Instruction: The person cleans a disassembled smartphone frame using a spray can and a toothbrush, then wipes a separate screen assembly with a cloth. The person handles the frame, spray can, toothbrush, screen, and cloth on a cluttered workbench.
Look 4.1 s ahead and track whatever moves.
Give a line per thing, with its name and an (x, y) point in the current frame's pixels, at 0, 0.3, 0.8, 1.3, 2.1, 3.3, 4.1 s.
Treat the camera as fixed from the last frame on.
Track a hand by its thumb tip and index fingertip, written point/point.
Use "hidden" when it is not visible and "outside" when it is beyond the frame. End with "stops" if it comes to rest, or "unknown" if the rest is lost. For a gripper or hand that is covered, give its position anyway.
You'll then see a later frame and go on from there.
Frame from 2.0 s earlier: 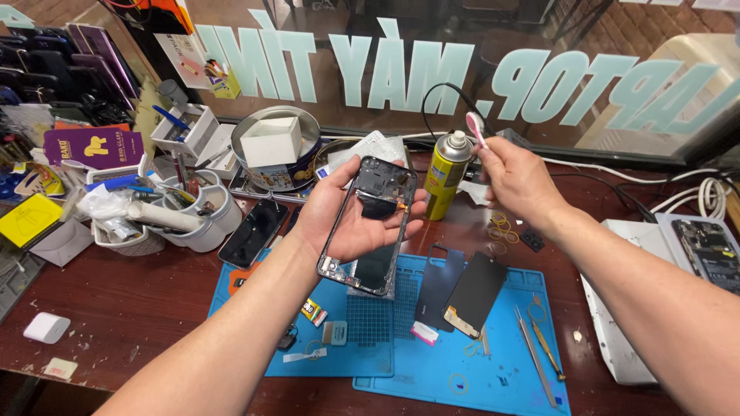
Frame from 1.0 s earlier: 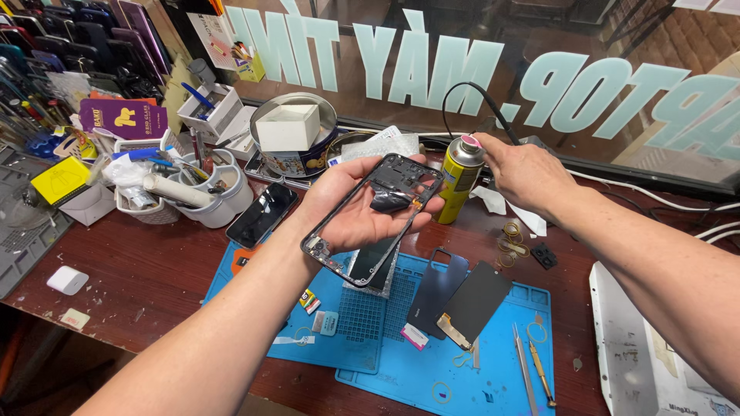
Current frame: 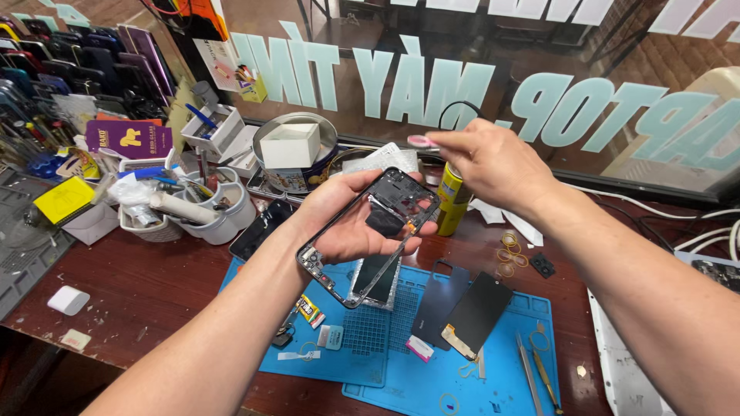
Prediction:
black smartphone frame: (369, 237) (366, 237) (370, 218) (364, 208) (370, 202) (391, 173) (350, 150)
pink and white toothbrush: (428, 143) (404, 143) (402, 155) (433, 148) (475, 156) (399, 153) (440, 184)
left hand: (382, 168)/(419, 181) (378, 167)/(419, 183) (379, 154)/(417, 164) (362, 146)/(390, 149) (332, 131)/(398, 144) (331, 109)/(359, 124) (284, 95)/(324, 107)
right hand: (432, 154)/(417, 143) (426, 158)/(406, 138) (429, 166)/(413, 148) (448, 165)/(433, 145) (483, 162)/(473, 149) (429, 178)/(396, 141) (462, 203)/(438, 180)

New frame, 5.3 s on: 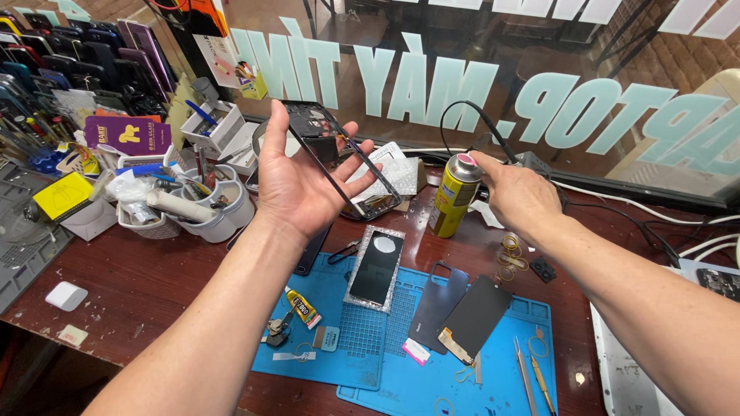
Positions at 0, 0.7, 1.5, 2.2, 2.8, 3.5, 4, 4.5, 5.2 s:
black smartphone frame: (339, 159) (321, 149) (283, 124) (342, 159) (439, 223) (368, 257) (369, 263) (371, 270) (438, 268)
pink and white toothbrush: (472, 162) (393, 199) (397, 182) (475, 216) (546, 205) (484, 146) (507, 147) (550, 177) (591, 177)
yellow spray can: (453, 198) (453, 198) (453, 198) (453, 198) (453, 198) (460, 197) (467, 192) (479, 216) (552, 216)
left hand: (268, 105)/(334, 123) (258, 98)/(320, 118) (203, 79)/(283, 100) (276, 115)/(340, 131) (315, 139)/(397, 144) (359, 185)/(411, 204) (370, 199)/(401, 215) (384, 197)/(421, 220) (435, 193)/(472, 214)
right hand: (486, 177)/(472, 154) (419, 217)/(387, 181) (412, 214)/(388, 171) (456, 212)/(450, 219) (518, 201)/(511, 197) (451, 182)/(477, 141) (467, 184)/(495, 149) (490, 208)/(517, 187) (546, 213)/(561, 181)

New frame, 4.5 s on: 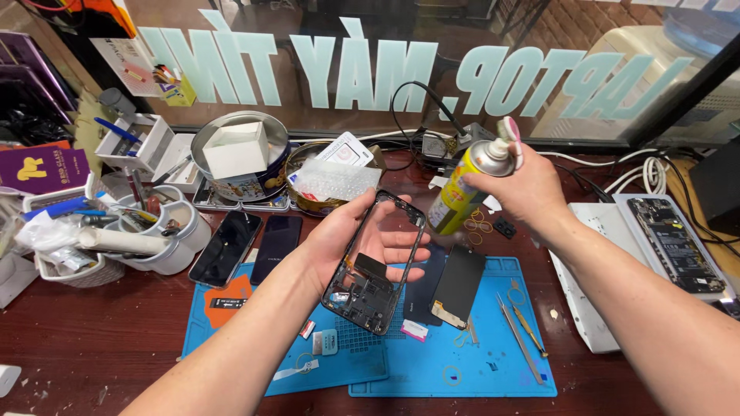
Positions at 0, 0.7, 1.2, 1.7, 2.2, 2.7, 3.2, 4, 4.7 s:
black smartphone frame: (373, 262) (432, 246) (449, 237) (441, 232) (435, 238) (448, 236) (501, 222) (491, 223) (493, 212)
pink and white toothbrush: (516, 143) (541, 138) (477, 143) (486, 146) (474, 154) (486, 154) (572, 184) (554, 168) (550, 173)
yellow spray can: (467, 188) (503, 180) (463, 180) stops
left hand: (372, 188)/(412, 203) (416, 176)/(452, 189) (429, 176)/(464, 177) (427, 169)/(474, 176) (430, 182)/(474, 182) (445, 180)/(477, 186) (506, 166)/(531, 176) (491, 164)/(512, 171) (485, 149)/(506, 155)
right hand: (470, 181)/(487, 157) (511, 176)/(516, 145) (463, 178)/(465, 134) (496, 156)/(481, 134) (491, 168)/(471, 145) (517, 179)/(489, 152) (589, 191)/(567, 165) (574, 187)/(557, 165) (582, 189)/(563, 161)

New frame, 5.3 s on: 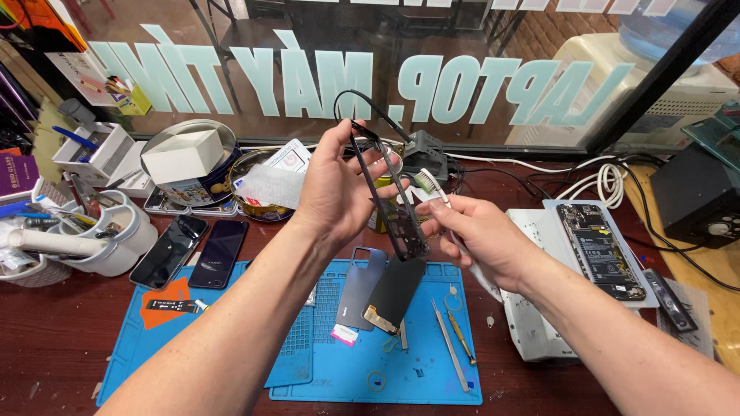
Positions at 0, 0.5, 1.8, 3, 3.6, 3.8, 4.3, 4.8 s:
black smartphone frame: (387, 191) (382, 196) (416, 227) (486, 210) (472, 196) (427, 177) (418, 158) (442, 159)
pink and white toothbrush: (451, 215) (442, 226) (397, 151) (462, 157) (465, 174) (492, 186) (467, 168) (527, 199)
left hand: (346, 120)/(368, 127) (326, 141)/(365, 154) (341, 190)/(375, 186) (443, 148)/(454, 158) (427, 138)/(441, 150) (376, 131)/(393, 143) (348, 114)/(371, 128) (386, 129)/(392, 126)
right hand: (436, 205)/(421, 216) (423, 219)/(412, 223) (418, 166)/(394, 148) (485, 174)/(463, 151) (485, 187)/(464, 167) (509, 198)/(482, 181) (500, 188)/(481, 164) (498, 182)/(495, 182)

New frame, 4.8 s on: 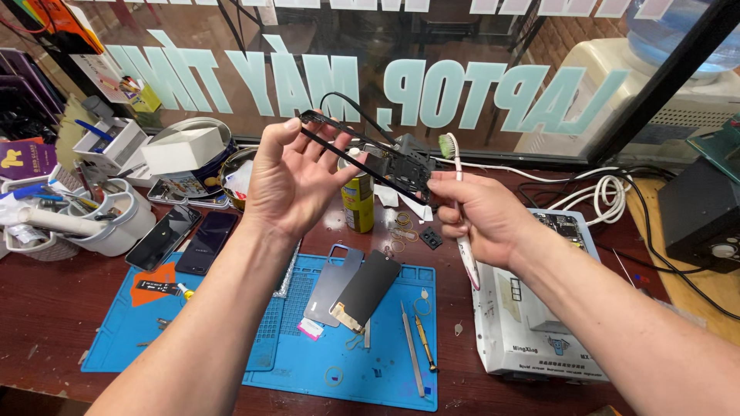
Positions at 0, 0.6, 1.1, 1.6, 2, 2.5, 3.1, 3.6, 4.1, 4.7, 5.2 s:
black smartphone frame: (367, 157) (356, 212) (320, 250) (307, 265) (309, 247) (336, 215) (344, 214) (353, 211) (339, 200) (331, 197) (363, 213)
pink and white toothbrush: (460, 201) (437, 190) (370, 153) (354, 157) (366, 152) (413, 167) (429, 157) (433, 174) (412, 174) (402, 184) (451, 187)
left hand: (294, 125)/(314, 123) (362, 216)/(394, 188) (350, 216)/(361, 200) (339, 243)/(350, 229) (341, 223)/(365, 225) (369, 196)/(389, 194) (380, 194)/(400, 189) (387, 190)/(407, 186) (373, 175)/(389, 153) (360, 169)/(374, 136) (391, 184)/(403, 159)
right hand: (432, 183)/(431, 183) (416, 208)/(411, 199) (383, 164)/(373, 144) (372, 170)/(352, 146) (380, 167)/(363, 138) (433, 187)/(406, 163) (444, 183)/(418, 155) (440, 191)/(418, 161) (438, 194)/(416, 164) (430, 205)/(402, 176) (441, 192)/(434, 183)

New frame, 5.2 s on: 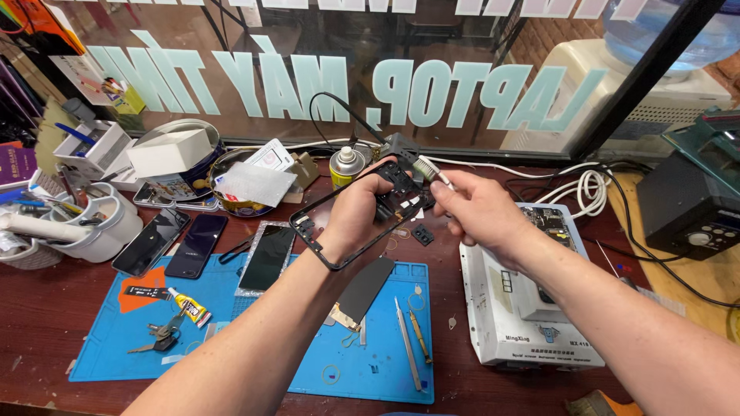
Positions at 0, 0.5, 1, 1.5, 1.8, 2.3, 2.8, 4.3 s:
black smartphone frame: (361, 213) (351, 194) (348, 188) (381, 176) (388, 170) (385, 180) (381, 169) (383, 157)
pink and white toothbrush: (446, 185) (459, 184) (460, 179) (480, 169) (484, 159) (479, 161) (463, 187) (461, 148)
left hand: (388, 183)/(399, 159) (380, 158)/(402, 129) (384, 156)/(414, 142) (381, 197)/(405, 208) (372, 208)/(382, 213) (369, 224)/(395, 216) (379, 195)/(399, 196) (390, 199)/(410, 190)
right hand: (437, 190)/(430, 182) (432, 180)/(418, 171) (430, 181)/(426, 169) (450, 170)/(450, 158) (455, 161)/(455, 152) (448, 156)/(448, 151) (438, 165)/(438, 170) (446, 120)/(441, 123)

